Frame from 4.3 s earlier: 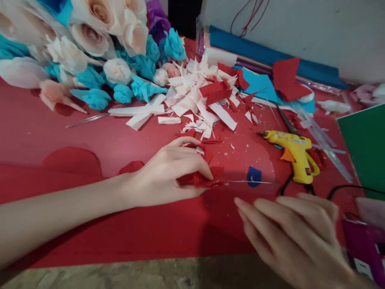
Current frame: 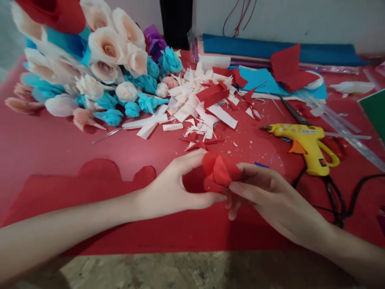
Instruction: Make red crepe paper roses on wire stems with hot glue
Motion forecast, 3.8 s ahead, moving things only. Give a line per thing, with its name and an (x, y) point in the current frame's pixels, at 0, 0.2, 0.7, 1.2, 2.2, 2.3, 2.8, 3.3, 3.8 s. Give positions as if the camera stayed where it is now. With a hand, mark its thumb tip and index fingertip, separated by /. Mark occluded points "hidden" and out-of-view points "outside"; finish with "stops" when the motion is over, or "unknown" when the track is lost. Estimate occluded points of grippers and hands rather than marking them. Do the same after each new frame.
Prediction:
red crepe paper rose on wire stem: (220, 171) (218, 174) (215, 171) (213, 170) (212, 179) (212, 179) (207, 179) (204, 184) (211, 185)
left hand: (220, 195)/(225, 173) (220, 195)/(223, 183) (220, 190)/(229, 182) (221, 190)/(229, 181) (222, 202)/(229, 197) (221, 203)/(230, 198) (223, 199)/(235, 184) (224, 205)/(232, 186) (222, 200)/(226, 180)
right hand: (230, 186)/(222, 185) (227, 188)/(221, 189) (228, 195)/(223, 187) (228, 190)/(231, 205) (227, 188)/(227, 204) (228, 189)/(228, 205) (234, 191)/(229, 199) (235, 195)/(231, 191) (244, 190)/(237, 188)

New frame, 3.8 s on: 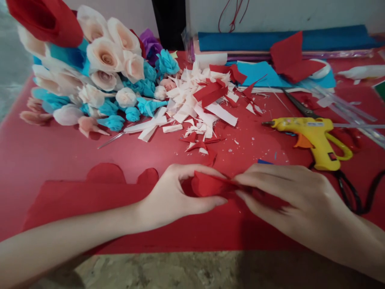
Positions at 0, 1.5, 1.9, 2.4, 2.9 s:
red crepe paper rose on wire stem: (211, 185) (204, 181) (203, 181) (204, 182) (206, 184)
left hand: (222, 200)/(226, 179) (217, 190)/(221, 178) stops
right hand: (244, 189)/(238, 187) (232, 189)/(225, 182) (231, 190)/(225, 180) (231, 186)/(232, 180) (231, 186)/(231, 184)

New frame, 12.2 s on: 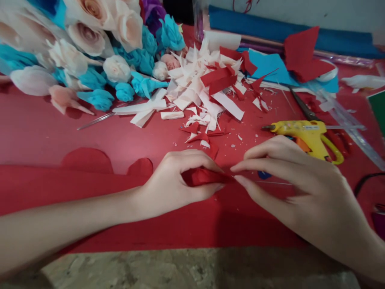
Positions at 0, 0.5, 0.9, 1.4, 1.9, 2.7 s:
right hand: (242, 174)/(237, 173) (237, 175)/(237, 179) (237, 176)/(235, 179) (248, 184)/(230, 179) (251, 174)/(241, 166) (228, 186)/(230, 199)

